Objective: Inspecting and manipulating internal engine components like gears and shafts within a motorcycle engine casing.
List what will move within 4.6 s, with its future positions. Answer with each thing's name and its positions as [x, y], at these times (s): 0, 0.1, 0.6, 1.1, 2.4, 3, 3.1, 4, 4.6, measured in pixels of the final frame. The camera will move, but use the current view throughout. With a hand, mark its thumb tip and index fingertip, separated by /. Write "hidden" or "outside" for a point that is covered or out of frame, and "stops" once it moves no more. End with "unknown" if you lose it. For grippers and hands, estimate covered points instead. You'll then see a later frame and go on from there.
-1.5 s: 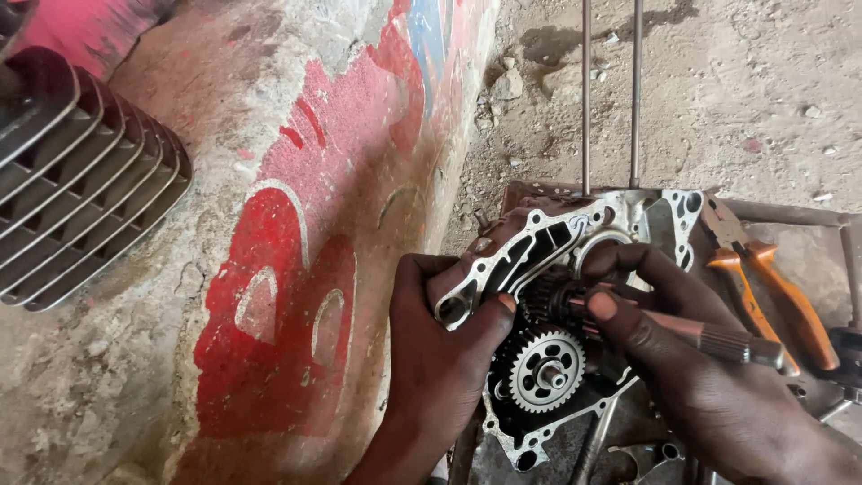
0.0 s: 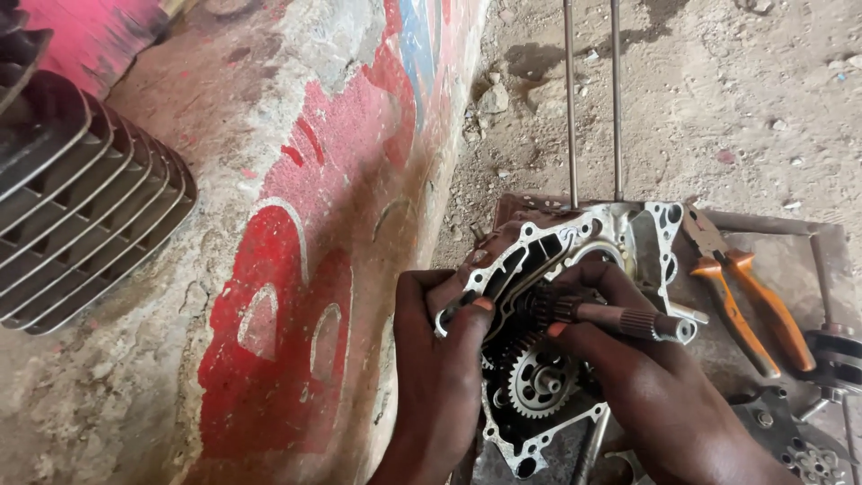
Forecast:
metal engine casing half with gear: [559, 323] [559, 325] [561, 326] [555, 323] [564, 309] [563, 305] [565, 303] [540, 305] [546, 302]
splined transmission shaft with gears: [599, 315] [599, 316] [603, 317] [650, 273] [761, 265] [758, 276] [757, 280] [737, 315] [718, 352]
left hand: [476, 304]/[460, 292] [476, 304]/[460, 292] [481, 304]/[463, 290] [471, 282]/[448, 281] [456, 260]/[469, 247] [461, 254]/[457, 257] [462, 248]/[452, 250] [459, 242]/[450, 242] [451, 252]/[454, 236]
right hand: [551, 327]/[552, 308] [550, 324]/[554, 312] [556, 327]/[556, 304] [653, 281]/[611, 271] [722, 240]/[714, 207] [712, 249]/[704, 212] [714, 259]/[704, 217] [703, 298]/[669, 244] [670, 332]/[631, 280]

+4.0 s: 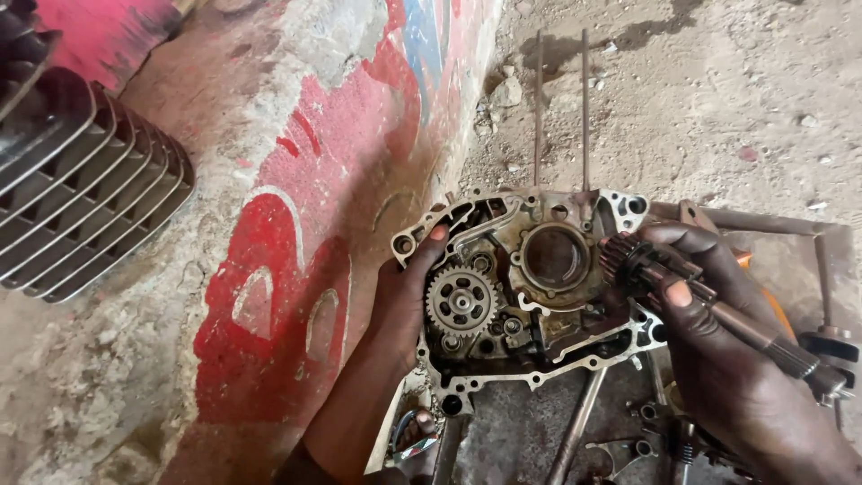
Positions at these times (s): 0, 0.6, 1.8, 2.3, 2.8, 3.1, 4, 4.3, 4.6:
metal engine casing half with gear: [523, 294] [528, 291] [531, 295] [532, 293] [544, 295] [558, 294] [558, 307] [548, 306] [541, 306]
splined transmission shaft with gears: [707, 307] [685, 343] [651, 347] [624, 349] [596, 330] [607, 354] [614, 332] [609, 326] [600, 328]
left hand: [442, 230]/[441, 231] [432, 238]/[445, 225] [447, 235]/[446, 271] [465, 249]/[438, 293] [474, 269]/[486, 245] [499, 293]/[501, 238] [493, 300]/[495, 269] [485, 294]/[488, 244] [478, 289]/[485, 244]
right hand: [672, 288]/[649, 236] [637, 321]/[609, 271] [592, 331]/[576, 288] [564, 343]/[570, 267] [535, 305]/[558, 278] [536, 312]/[567, 297] [532, 309]/[560, 293] [531, 298]/[550, 300] [546, 313]/[545, 289]

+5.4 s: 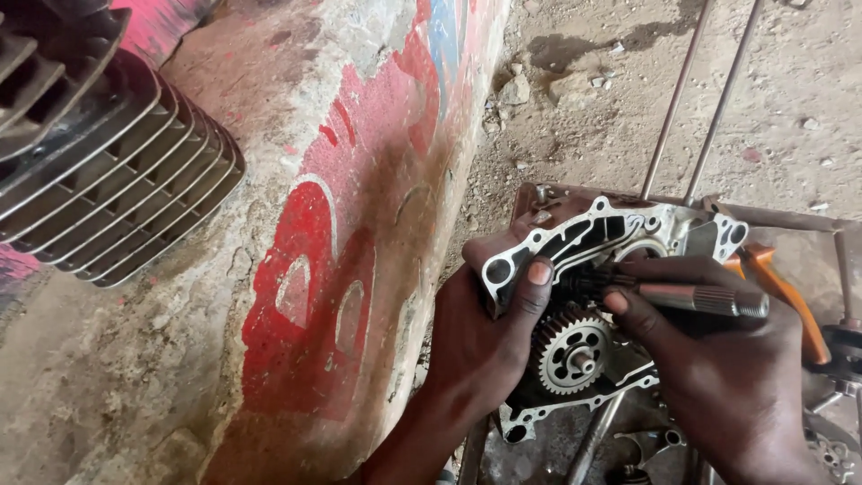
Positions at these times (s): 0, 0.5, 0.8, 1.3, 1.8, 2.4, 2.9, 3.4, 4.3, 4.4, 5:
metal engine casing half with gear: [601, 296] [598, 293] [597, 293] [573, 294] [554, 300] [566, 301] [569, 296] [567, 291] [567, 291] [568, 291] [596, 303]
splined transmission shaft with gears: [656, 294] [652, 304] [648, 309] [601, 299] [561, 258] [563, 244] [556, 237] [524, 232] [529, 234] [529, 233] [566, 239]
left hand: [539, 268]/[533, 235] [540, 269]/[530, 241] [537, 267]/[528, 234] [496, 236]/[508, 241] [471, 233]/[467, 249] [508, 269]/[529, 265] [518, 267]/[530, 286] [499, 254]/[477, 250] [504, 255]/[502, 263] [506, 255]/[492, 258] [496, 251]/[549, 259]
right hand: [610, 296]/[630, 278] [605, 311]/[625, 281] [603, 314]/[609, 290] [569, 308]/[549, 276] [590, 270]/[571, 237] [583, 258]/[566, 217] [608, 295]/[601, 223] [640, 312]/[638, 253] [662, 312]/[647, 289] [658, 312]/[644, 290] [550, 354]/[556, 284]

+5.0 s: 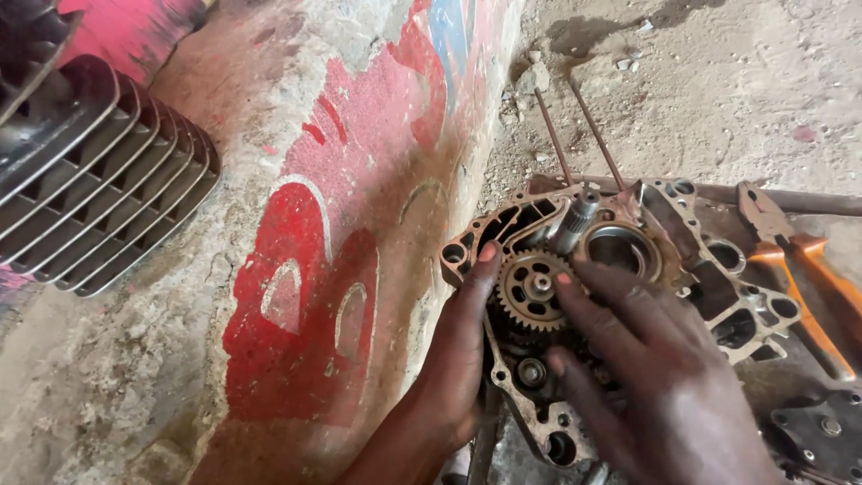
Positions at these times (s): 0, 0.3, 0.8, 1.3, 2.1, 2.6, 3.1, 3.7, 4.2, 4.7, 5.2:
splined transmission shaft with gears: [568, 232] [582, 261] [586, 271] [591, 277] [578, 248] [571, 236] [569, 235] hidden hidden [570, 244] [594, 273]
orange-handled pliers: [792, 263] [792, 263] [792, 263] [792, 263] [795, 251] [800, 235] [727, 262] [638, 307] [646, 309] [675, 260] [687, 262]
left hand: [488, 247]/[553, 254] [512, 257]/[529, 250] [526, 280]/[541, 265] [538, 273]/[535, 251] [551, 283]/[539, 276] [514, 252]/[519, 253] [508, 222]/[515, 229] [477, 231]/[490, 231] [503, 252]/[514, 241] [538, 269]/[486, 244] [556, 290]/[519, 236]
right hand: [552, 359]/[556, 282] [545, 367]/[562, 320] [542, 375]/[566, 312] [536, 372]/[570, 329] [782, 252]/[792, 211] [782, 278]/[834, 219] [749, 293]/[767, 221] [666, 379]/[626, 308] [652, 337]/[653, 267] [669, 303]/[681, 232] [671, 282]/[688, 242]

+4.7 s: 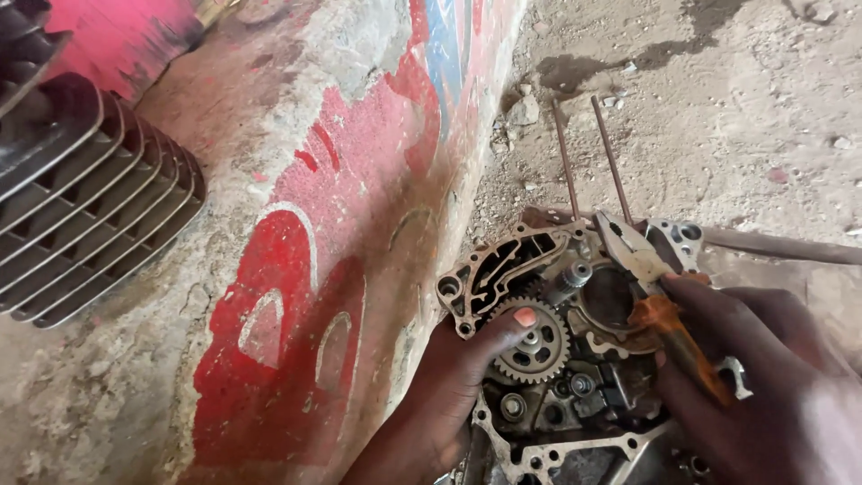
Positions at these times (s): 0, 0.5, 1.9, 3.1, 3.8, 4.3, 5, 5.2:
metal engine casing half with gear: [586, 344] [599, 358] [595, 352] [593, 362] [590, 357] [600, 358] [593, 355] [593, 360]
splined transmission shaft with gears: [562, 286] [586, 317] [604, 343] [589, 327] [581, 312] [581, 308] [570, 302] [576, 302]
orange-handled pliers: [665, 306] [678, 309] [679, 302] [684, 294] [660, 299] [671, 296] [591, 389] [597, 388]
left hand: [530, 312]/[477, 279] [548, 335]/[510, 274] [581, 385]/[554, 270] [563, 366]/[534, 281] [554, 344]/[521, 260] [538, 277]/[486, 267] [482, 272]/[532, 286] [478, 282]/[546, 292]
right hand: [660, 350]/[672, 279] [663, 330]/[679, 289] [594, 335]/[640, 337] [603, 355]/[578, 312] [673, 348]/[665, 278] [658, 348]/[670, 277] [622, 411]/[626, 332] [639, 394]/[640, 320]

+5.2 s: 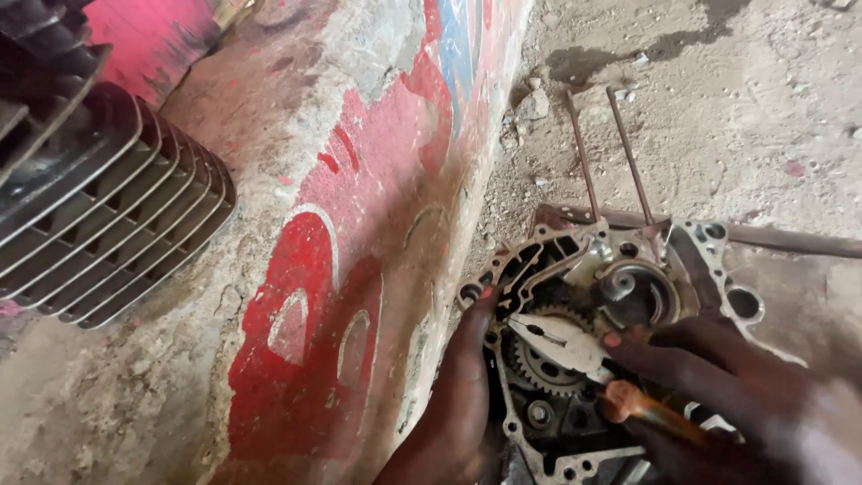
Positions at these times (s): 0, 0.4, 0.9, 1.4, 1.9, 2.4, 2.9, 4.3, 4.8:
metal engine casing half with gear: [613, 350] [609, 345] [607, 342] [596, 339] [595, 336] [596, 340] [596, 340] [609, 352] [618, 351]
splined transmission shaft with gears: [595, 294] [584, 284] [568, 276] [550, 272] [548, 277] [550, 280] [551, 279] [551, 292] [554, 293]
orange-handled pliers: [620, 377] [632, 362] [704, 299] [684, 306] [681, 308] [681, 312] [683, 307] [789, 285] [783, 295]
left hand: [498, 275]/[564, 284] [496, 294]/[500, 285] [540, 302]/[552, 319] [528, 293]/[516, 286] [526, 291]/[509, 289] [529, 290]/[507, 290] [506, 290]/[495, 277] [503, 303]/[506, 305] [528, 301]/[520, 298]
right hand: [659, 383]/[660, 310] [631, 403]/[621, 323] [693, 331]/[708, 264] [679, 345]/[702, 287] [678, 341]/[695, 294] [673, 350]/[704, 289] [679, 342]/[707, 285] [759, 302]/[802, 272] [773, 292]/[809, 253]

